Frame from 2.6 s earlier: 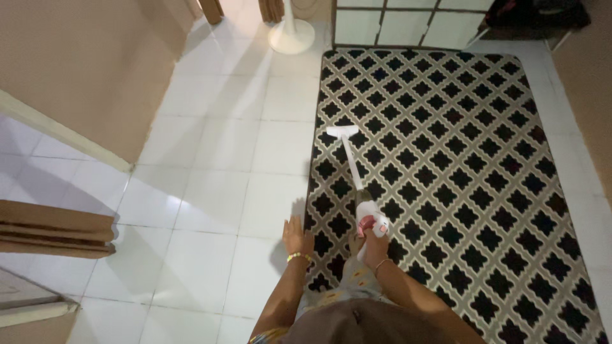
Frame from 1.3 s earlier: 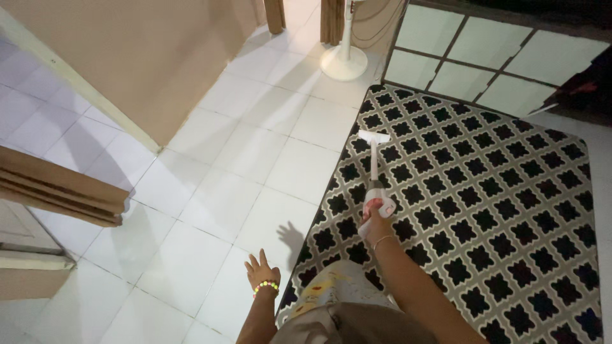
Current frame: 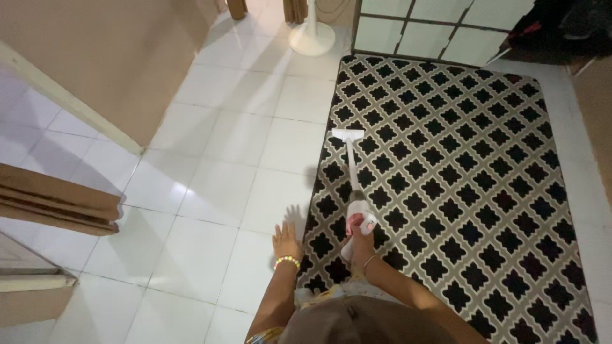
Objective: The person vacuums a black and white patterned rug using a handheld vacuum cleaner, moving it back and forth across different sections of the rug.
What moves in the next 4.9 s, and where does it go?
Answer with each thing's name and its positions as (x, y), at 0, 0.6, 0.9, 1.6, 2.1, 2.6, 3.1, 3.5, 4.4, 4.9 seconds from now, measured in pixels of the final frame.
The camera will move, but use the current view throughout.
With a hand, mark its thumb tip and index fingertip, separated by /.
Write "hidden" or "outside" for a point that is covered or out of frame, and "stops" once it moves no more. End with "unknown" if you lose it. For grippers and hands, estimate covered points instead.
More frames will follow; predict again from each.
white handheld stick vacuum cleaner: (356, 191) (356, 150) (356, 131) (353, 149) (346, 185) (352, 200) (351, 175) (357, 150) (351, 139) (354, 169)
left hand: (300, 242)/(291, 219) (296, 217)/(283, 196) (293, 214)/(279, 197) (291, 229)/(278, 210) (295, 243)/(287, 221) (292, 250)/(285, 227) (298, 242)/(290, 220) (296, 228)/(289, 207) (290, 223)/(279, 203) (282, 241)/(272, 219)
right hand: (351, 216)/(354, 217) (354, 168)/(353, 174) (358, 145)/(360, 149) (359, 163)/(361, 165) (351, 205)/(350, 210) (353, 234)/(356, 227) (352, 206)/(354, 203) (355, 176)/(359, 170) (355, 158)/(357, 155) (357, 196)/(359, 195)

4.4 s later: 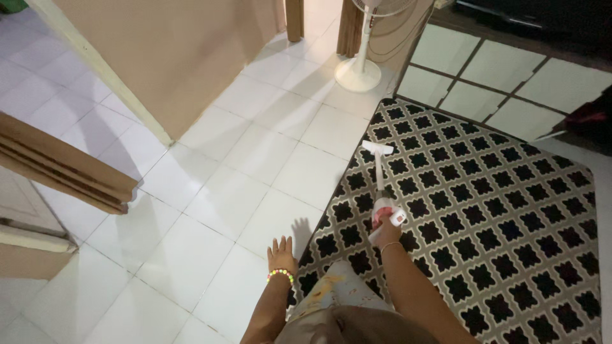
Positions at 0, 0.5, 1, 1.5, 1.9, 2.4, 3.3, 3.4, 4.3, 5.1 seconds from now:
white handheld stick vacuum cleaner: (381, 192) (375, 226) (359, 254) (358, 245) (381, 215) (394, 194) (370, 254) (370, 273) (374, 286) (405, 213)
left hand: (294, 260)/(289, 235) (280, 277)/(276, 251) (297, 276)/(300, 258) (307, 262)/(311, 240) (310, 260)/(312, 233) (318, 244)/(320, 219) (304, 266)/(308, 245) (308, 275)/(314, 253) (313, 288)/(322, 264) (324, 227)/(330, 210)
right hand: (379, 214)/(382, 211) (370, 256)/(373, 255) (353, 291)/(358, 285) (346, 274)/(353, 270) (372, 241)/(375, 239) (394, 217)/(399, 214) (369, 298)/(374, 296) (367, 320)/(373, 318) (363, 321)/(367, 321) (405, 237)/(413, 238)

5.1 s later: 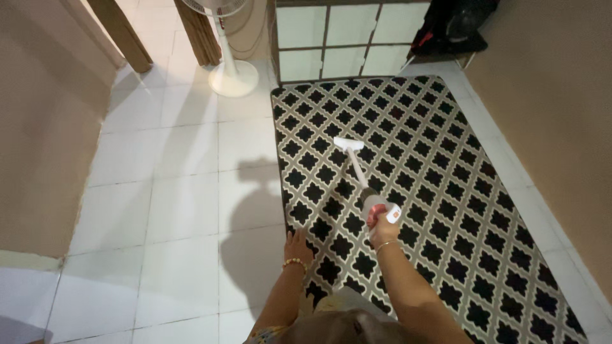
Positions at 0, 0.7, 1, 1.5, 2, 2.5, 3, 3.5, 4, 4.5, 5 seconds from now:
white handheld stick vacuum cleaner: (366, 189) (393, 236) (411, 272) (415, 283) (403, 240) (388, 203) (401, 209) (434, 265) (443, 289) (439, 250) (444, 210)
left hand: (307, 247)/(302, 227) (333, 273)/(330, 249) (355, 306)/(350, 279) (362, 315)/(359, 286) (339, 276)/(334, 251) (310, 250)/(305, 228) (318, 254)/(314, 233) (365, 294)/(365, 271) (378, 312)/(384, 286) (376, 277)/(380, 253) (368, 237)/(371, 221)
right hand: (380, 210)/(385, 206) (413, 270)/(411, 267) (430, 316)/(431, 314) (428, 329)/(433, 323) (412, 278)/(413, 274) (393, 227)/(396, 222) (421, 238)/(415, 243) (459, 306)/(457, 307) (462, 334)/(460, 334) (457, 288)/(455, 288) (452, 243)/(455, 240)

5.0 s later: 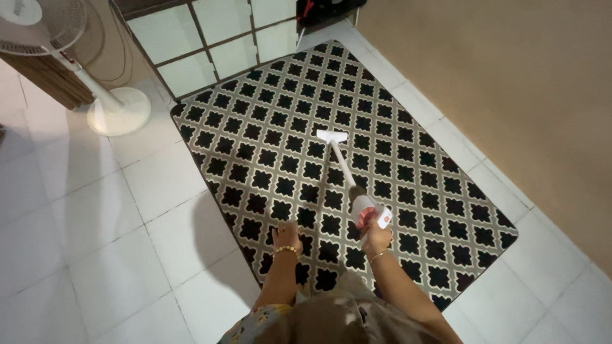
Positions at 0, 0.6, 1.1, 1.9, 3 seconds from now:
white handheld stick vacuum cleaner: (354, 187) (358, 149) (365, 146) (366, 187) (358, 158)
left hand: (297, 239)/(295, 221) (300, 207)/(291, 188) (296, 217)/(286, 200) (311, 233)/(302, 211) (289, 225)/(279, 210)
right hand: (370, 216)/(373, 212) (375, 166)/(375, 165) (384, 163)/(383, 170) (385, 219)/(385, 215) (360, 180)/(361, 174)

